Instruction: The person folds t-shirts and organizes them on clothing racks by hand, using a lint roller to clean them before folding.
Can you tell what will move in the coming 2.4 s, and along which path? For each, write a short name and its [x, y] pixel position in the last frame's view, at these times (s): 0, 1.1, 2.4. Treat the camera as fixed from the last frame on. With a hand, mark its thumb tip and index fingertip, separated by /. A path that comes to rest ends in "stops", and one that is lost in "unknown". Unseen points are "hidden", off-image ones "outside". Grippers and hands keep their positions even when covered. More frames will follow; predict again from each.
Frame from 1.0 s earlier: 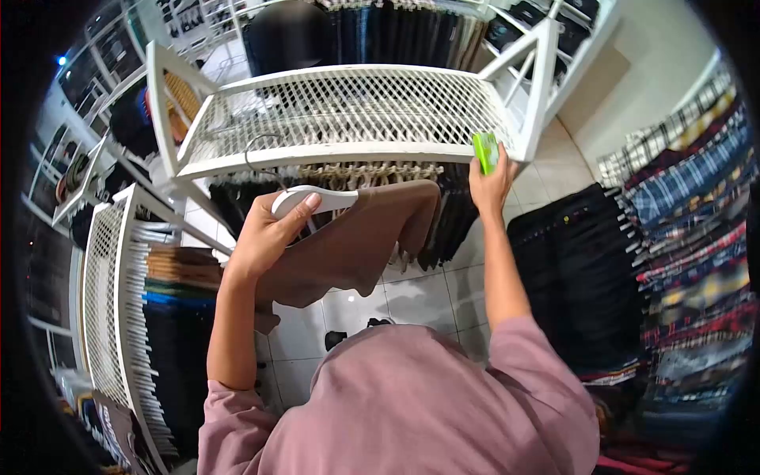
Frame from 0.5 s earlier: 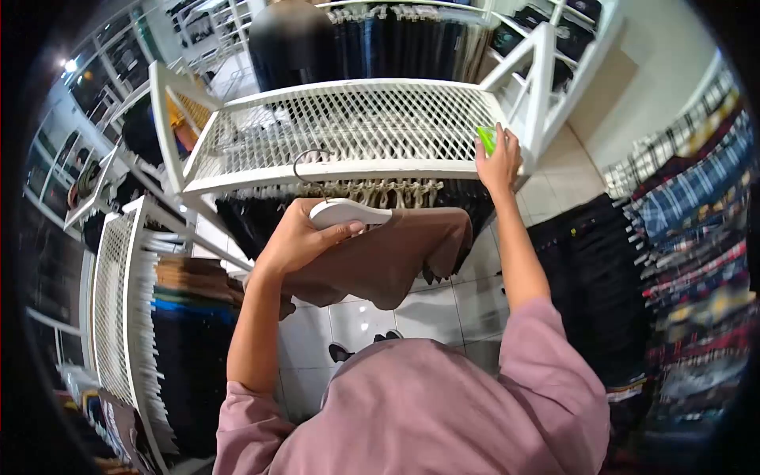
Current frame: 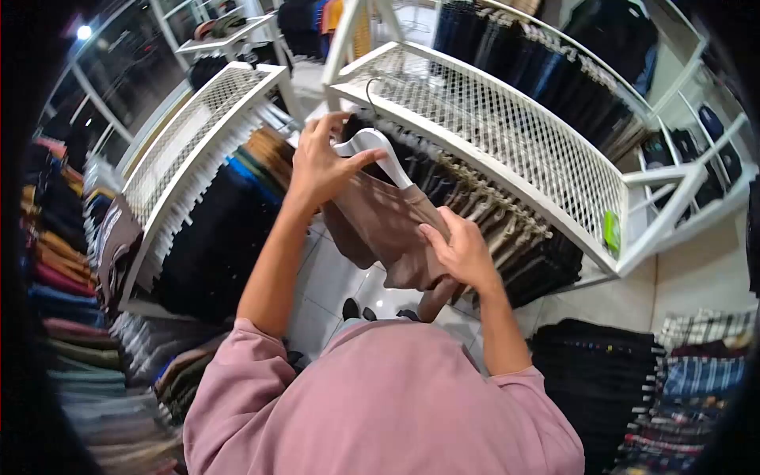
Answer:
brown printed t-shirt on white hanger: [382, 228] [381, 215] [492, 126]
left hand: [380, 154]/[349, 124] [360, 132]/[349, 133] [488, 56]/[467, 53]
right hand: [424, 226]/[434, 223] [462, 191]/[472, 163] [554, 104]/[564, 109]

